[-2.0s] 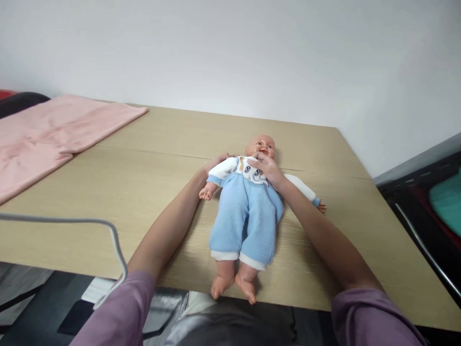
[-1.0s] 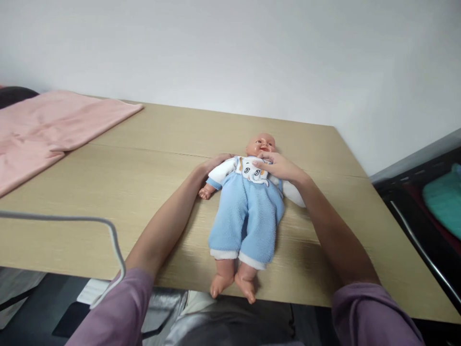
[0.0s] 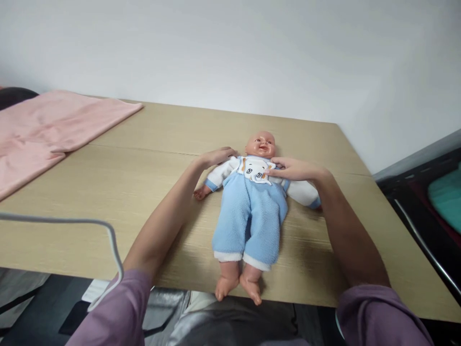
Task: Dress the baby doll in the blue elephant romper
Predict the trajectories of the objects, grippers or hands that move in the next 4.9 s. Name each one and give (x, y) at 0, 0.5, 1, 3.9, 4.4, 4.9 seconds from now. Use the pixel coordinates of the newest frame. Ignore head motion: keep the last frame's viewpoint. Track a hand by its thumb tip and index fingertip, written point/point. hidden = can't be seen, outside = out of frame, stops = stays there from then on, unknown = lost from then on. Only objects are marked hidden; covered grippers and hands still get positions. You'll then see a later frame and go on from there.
left hand: (238, 157)/(236, 160) (236, 163)/(235, 163) (281, 174)/(278, 170) (272, 159)/(271, 159) (269, 162)/(269, 157) (267, 165)/(271, 162)
right hand: (262, 175)/(260, 170) (268, 177)/(269, 173) (308, 207)/(309, 191) unknown

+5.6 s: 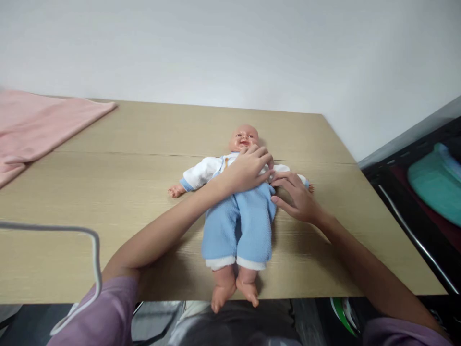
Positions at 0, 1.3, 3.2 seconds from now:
baby doll in white outfit: (241, 190) (242, 193) (237, 176)
left hand: (273, 172)/(269, 172) (265, 176)/(272, 168) (250, 132)/(249, 132)
right hand: (271, 197)/(269, 191) (282, 183)/(284, 173) (252, 181)/(244, 177)

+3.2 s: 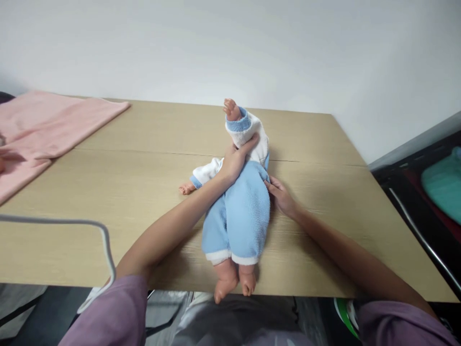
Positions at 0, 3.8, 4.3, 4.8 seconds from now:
baby doll in white outfit: (246, 176) (209, 156) (225, 159) (246, 164)
blue elephant romper: (243, 202) (200, 181) (216, 185) (235, 190)
right hand: (260, 180)/(252, 177) (239, 182)/(237, 177) (262, 197)/(259, 193) (270, 191)/(269, 189)

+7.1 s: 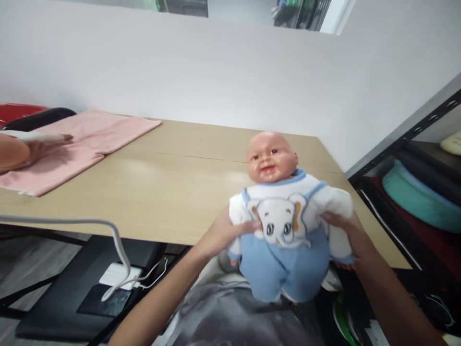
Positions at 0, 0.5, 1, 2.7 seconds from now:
baby doll in white outfit: (282, 219) (239, 338) (242, 320) (248, 321)
blue elephant romper: (282, 255) (291, 312) (279, 295) (282, 322)

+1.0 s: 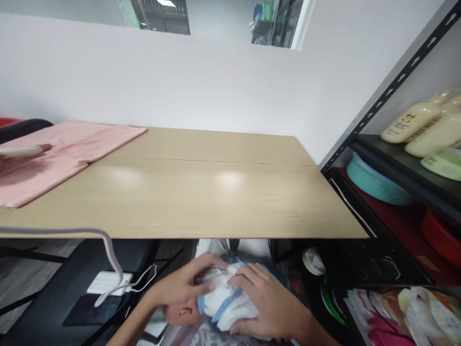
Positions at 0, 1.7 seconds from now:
blue elephant romper: (261, 271) (264, 293)
left hand: (214, 294)/(226, 270) (216, 334)/(230, 292)
right hand: outside/(227, 290) (275, 299)/(272, 309)

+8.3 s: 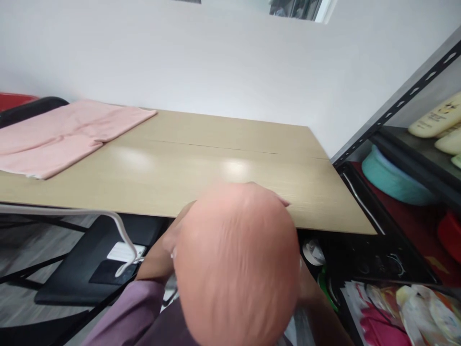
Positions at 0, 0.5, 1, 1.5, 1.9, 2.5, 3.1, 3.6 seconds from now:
baby doll in white outfit: (238, 264) (241, 220) (239, 193) (241, 184) (239, 174) (239, 167) stops
right hand: (257, 278)/(258, 221) (259, 209)/(262, 189) (256, 176)/(256, 175) (257, 167)/(256, 169) (260, 168)/(263, 162) (261, 176)/(266, 163) stops

